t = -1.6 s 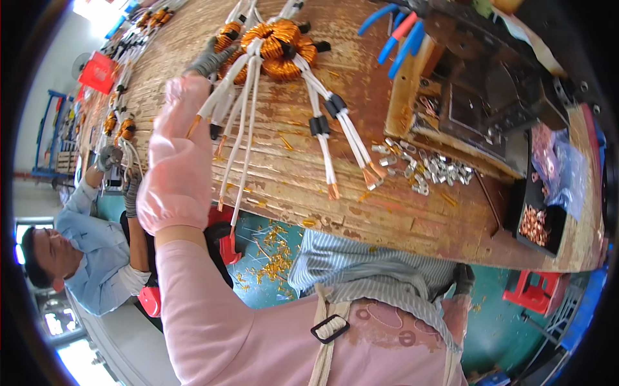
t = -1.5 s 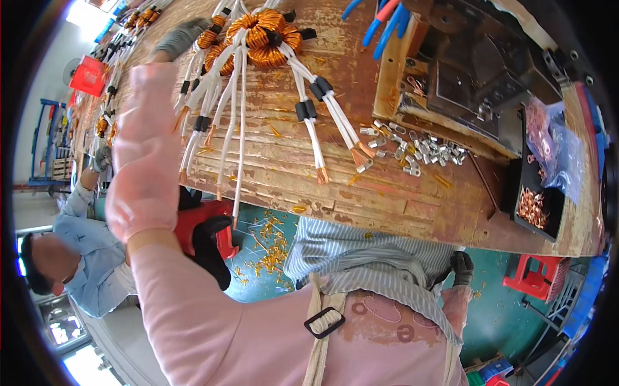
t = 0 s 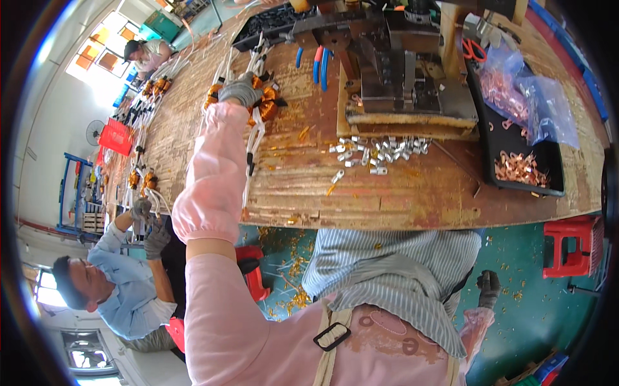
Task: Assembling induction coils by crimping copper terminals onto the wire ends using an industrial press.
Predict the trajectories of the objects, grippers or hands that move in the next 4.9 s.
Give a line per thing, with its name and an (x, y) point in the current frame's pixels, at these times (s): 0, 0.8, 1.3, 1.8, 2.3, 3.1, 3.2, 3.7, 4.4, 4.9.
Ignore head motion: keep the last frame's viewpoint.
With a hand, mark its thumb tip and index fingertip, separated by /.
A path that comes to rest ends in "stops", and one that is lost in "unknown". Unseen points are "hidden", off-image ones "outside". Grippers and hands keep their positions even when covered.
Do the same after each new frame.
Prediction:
copper toroidal coil with white leads: (257, 95) (179, 171) (225, 237) (275, 158) (272, 158) (265, 162) (266, 161) (268, 159) (282, 157) (292, 160)
silver terminal lug: (338, 177) (338, 177) (338, 177) (338, 177) (338, 177) (338, 177) (337, 172) (332, 149) (440, 192) (418, 206)
left hand: (261, 91)/(249, 75) (182, 182)/(167, 149) (243, 259)/(259, 262) (258, 180)/(276, 149) (352, 186)/(361, 167) (325, 218)/(339, 204) (324, 217)/(338, 205) (338, 202)/(351, 185) (376, 204)/(385, 190) (394, 196)/(401, 190)
right hand: (487, 272)/(484, 272) (362, 251)/(351, 241) (397, 259)/(384, 221) (373, 182)/(376, 171) (383, 202)/(393, 198) (366, 192)/(360, 177) (345, 185)/(338, 175) (348, 154)/(345, 148) (444, 197)/(442, 190) (420, 216)/(418, 205)

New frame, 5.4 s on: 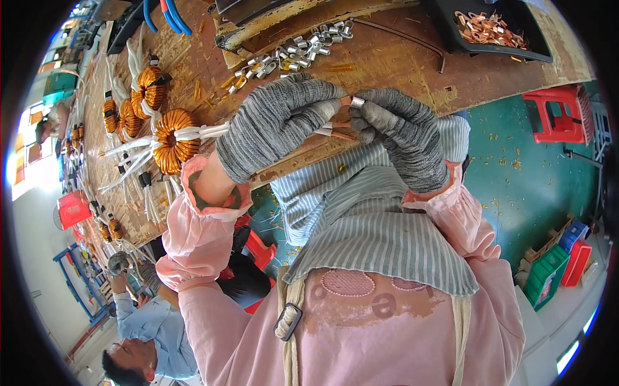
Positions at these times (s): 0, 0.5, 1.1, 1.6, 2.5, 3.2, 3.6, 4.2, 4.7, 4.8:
copper toroidal coil with white leads: (176, 141) (174, 141) (155, 127) (135, 112) (159, 119) (161, 122) (161, 118) (159, 139) (152, 143) (159, 127)
silver terminal lug: (358, 102) (343, 111) (311, 53) outside outside outside outside (296, 7) (332, 138) (354, 137)
left hand: (327, 113)/(337, 99) (330, 127)/(335, 96) (232, 106)/(240, 78) (202, 44)/(207, 21) (187, 43)/(192, 25) (186, 45)/(188, 25) (187, 41)/(191, 22) (192, 64)/(202, 44) (223, 132)/(222, 123) (266, 126)/(253, 115)
right hand: (375, 111)/(359, 100) (365, 113)/(353, 100) (344, 59)/(331, 48) outside outside outside outside (390, 28)/outside (299, 72)/(317, 48) (290, 79)/(304, 50)

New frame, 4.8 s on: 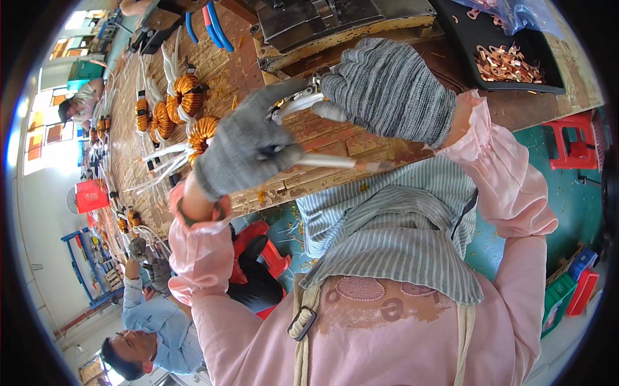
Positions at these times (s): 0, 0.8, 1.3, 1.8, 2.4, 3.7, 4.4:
copper toroidal coil with white leads: (204, 138) (210, 140) (216, 144) (214, 144) (214, 144) (189, 111) (195, 122)
silver terminal lug: (379, 167) (379, 135) (380, 134) (378, 135) (381, 135) (352, 58) (373, 96)
silver terminal lug: hidden hidden (380, 95) (372, 93) (373, 94) (340, 21) (336, 47)
left hand: (303, 149)/(291, 138) (316, 115)/(317, 85) (344, 105)/(350, 88) (349, 103)/(354, 87) (354, 109)/(358, 87) (261, 66)/(264, 46) (271, 85)/(275, 87)
right hand: (327, 109)/(340, 82) (350, 103)/(340, 89) (400, 100)/(381, 88) (391, 99)/(372, 87) (390, 100)/(372, 87) (360, 16)/(343, 12) (347, 40)/(339, 29)

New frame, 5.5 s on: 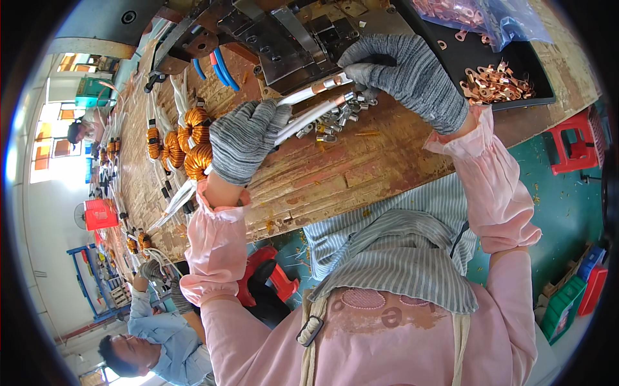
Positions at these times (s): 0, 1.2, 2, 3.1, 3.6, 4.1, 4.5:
copper toroidal coil with white leads: (200, 162) (228, 158) (227, 162) (197, 160) (143, 197) (78, 296) (146, 221)
silver terminal lug: (350, 96) (327, 54) (324, 91) (346, 122) hidden hidden hidden
silver terminal lug: (341, 79) (314, 46) (312, 47) (345, 108) hidden hidden hidden
left hand: (284, 114)/(272, 103) (260, 82)/(250, 84) (256, 84)/(248, 83) (292, 140)/(278, 111) (62, 184)/(54, 169) (120, 195)/(86, 137) (140, 289)/(118, 210)
right hand: (354, 73)/(346, 65) (328, 33)/(324, 28) (347, 71)/(348, 60) (370, 110)/(373, 93) (365, 147)/(347, 122) (163, 259)/(140, 228) (241, 275)/(222, 209)

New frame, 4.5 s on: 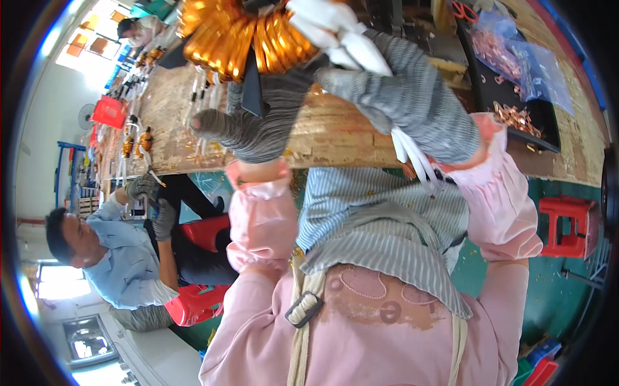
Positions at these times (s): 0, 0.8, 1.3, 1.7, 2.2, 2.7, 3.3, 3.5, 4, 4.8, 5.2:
copper toroidal coil with white leads: (253, 24) (295, 72) (276, 68) (273, 53) (250, 53) (252, 50) (231, 57) (242, 52) (242, 52) (236, 50) (235, 44)
copper ring terminal: hidden hidden hidden hidden hidden hidden (517, 73) (462, 76) (414, 76) (416, 72) (408, 45)
left hand: (175, 86)/(205, 29) (269, 108)/(280, 79) (252, 113)/(264, 78) (241, 95)/(242, 56) (237, 93)/(255, 56) (287, 133)/(284, 116) (230, 79)/(245, 53) (227, 80)/(248, 50) (224, 82)/(248, 51) (230, 76)/(239, 51) (230, 71)/(239, 45)
right hand: (307, 92)/(312, 54) (394, 151)/(381, 155) (406, 160)/(410, 157) (411, 141)/(412, 151) (455, 92)/(446, 125) (519, 122)/(520, 116) (521, 82)/(520, 77) (469, 81)/(468, 80) (430, 86)/(429, 68) (427, 71)/(418, 66) (421, 46)/(415, 41)

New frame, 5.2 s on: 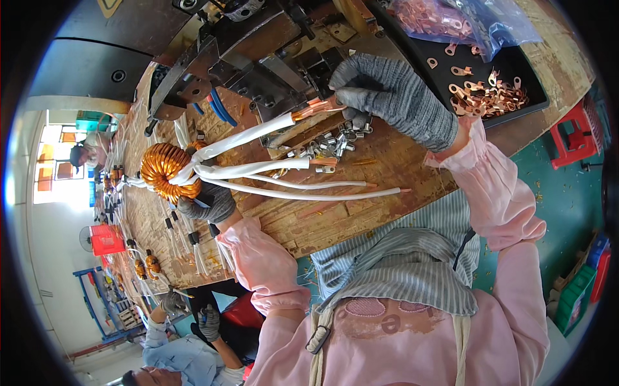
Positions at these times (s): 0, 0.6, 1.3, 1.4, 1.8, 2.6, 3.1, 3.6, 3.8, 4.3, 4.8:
copper toroidal coil with white leads: (170, 173) (170, 171) (167, 172) (168, 171) (167, 175) (189, 177) (186, 173) (191, 165) (192, 163) (187, 169) (181, 179)
copper ring terminal: (332, 103) (315, 81) (304, 80) (305, 80) (306, 82) (329, 150) (346, 207) (353, 210) (356, 210) (352, 213) (350, 198)
copper ring terminal: hidden hidden hidden hidden hidden hidden hidden (423, 108) (387, 121) (355, 142) (354, 124)
left hand: (182, 205)/(175, 167) (178, 203)/(176, 166) (177, 199)/(175, 164) (177, 198)/(175, 165) (178, 203)/(177, 168) (266, 232)/(237, 201) (179, 216)/(184, 160) (183, 207)/(190, 151) (181, 207)/(189, 152) (179, 215)/(186, 156) (177, 217)/(181, 161)
right hand: (348, 96)/(338, 90) (324, 73)/(315, 67) (360, 47)/(354, 40) (386, 39)/(378, 31) (391, 123)/(385, 95) (345, 154)/(355, 139) (463, 63)/(449, 47) (432, 99)/(427, 85) (402, 121)/(398, 108) (379, 148)/(372, 133) (371, 117)/(352, 107)

